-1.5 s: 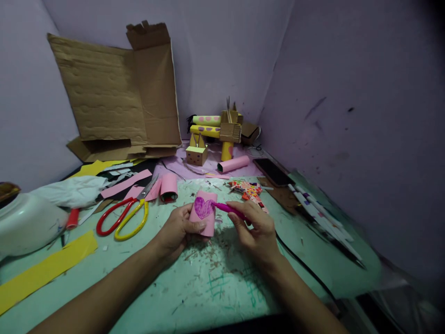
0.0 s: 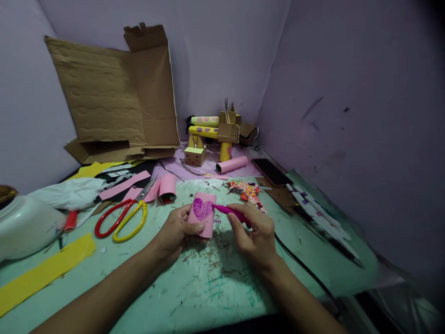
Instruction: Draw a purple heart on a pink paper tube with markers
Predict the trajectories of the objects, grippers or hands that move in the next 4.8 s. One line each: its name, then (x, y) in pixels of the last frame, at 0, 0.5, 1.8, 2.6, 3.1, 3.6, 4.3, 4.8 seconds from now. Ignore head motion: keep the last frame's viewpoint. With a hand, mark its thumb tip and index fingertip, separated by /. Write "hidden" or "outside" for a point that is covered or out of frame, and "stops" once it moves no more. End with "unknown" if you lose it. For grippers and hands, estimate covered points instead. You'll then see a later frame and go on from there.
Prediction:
magenta marker: (232, 212) (231, 215) (223, 217) (223, 221) (224, 220) (224, 220) (221, 222) (224, 216)
right hand: (231, 215)/(226, 210) (230, 215)/(225, 213) (219, 221)/(213, 213) (219, 224)/(212, 218) (220, 223)/(214, 217) (221, 224)/(215, 218) (219, 224)/(212, 219) (222, 220)/(215, 214)

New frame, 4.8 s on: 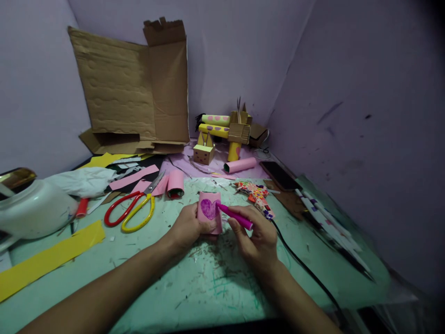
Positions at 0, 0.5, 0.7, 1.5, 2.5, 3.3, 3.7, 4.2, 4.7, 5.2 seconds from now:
right hand: (232, 219)/(226, 212) (229, 221)/(223, 214) (228, 222)/(221, 214) (227, 225)/(221, 218) (225, 223)/(218, 216) (225, 221)/(218, 214) (226, 220)/(219, 213) (227, 220)/(220, 213) (227, 220)/(218, 213) (225, 221)/(216, 214)

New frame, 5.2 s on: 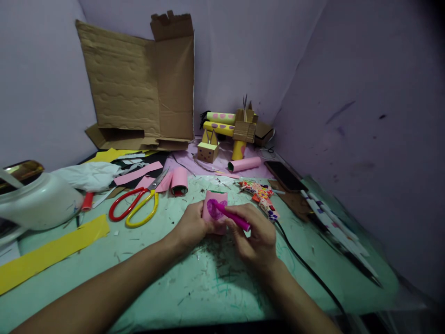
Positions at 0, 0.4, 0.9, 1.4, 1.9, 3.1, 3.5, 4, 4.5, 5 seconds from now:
pink paper tube with purple heart: (216, 212) (216, 212) (214, 210) (212, 210) (212, 209) (210, 208) (208, 206) (206, 204) (203, 201) (211, 200)
magenta marker: (234, 217) (233, 220) (245, 213) (243, 212) (238, 216) (331, 184) (349, 214) (320, 205) (322, 201) (310, 278)
left hand: (235, 228)/(223, 215) (232, 230)/(222, 216) (227, 223)/(221, 213) (224, 221)/(219, 212) (226, 221)/(219, 211) (220, 217)/(215, 219) unknown
right hand: (230, 220)/(221, 212) (229, 221)/(221, 213) (240, 213)/(239, 206) (243, 211)/(240, 207) (237, 214)/(232, 211) (339, 184)/(338, 191) (349, 214)/(345, 211) (321, 205)/(318, 201) (320, 199)/(318, 198) (304, 277)/(295, 268)

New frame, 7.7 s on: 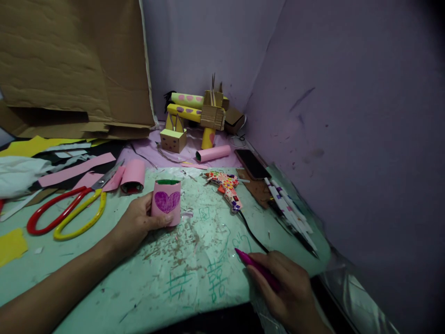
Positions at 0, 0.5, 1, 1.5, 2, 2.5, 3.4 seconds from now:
magenta marker: (257, 268) (262, 272) (208, 187) (197, 195) (194, 195) (193, 198) (195, 195)
right hand: (251, 267)/(247, 259) (253, 269)/(247, 263) (198, 183)/(200, 180) (194, 195)/(190, 193) (190, 197)/(187, 193) (189, 198)/(187, 197) (193, 195)/(191, 194)

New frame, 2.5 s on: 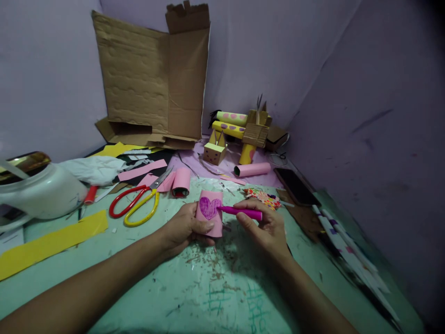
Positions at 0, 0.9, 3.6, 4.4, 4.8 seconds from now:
magenta marker: (241, 212) (242, 210) hidden (243, 222) (242, 225)

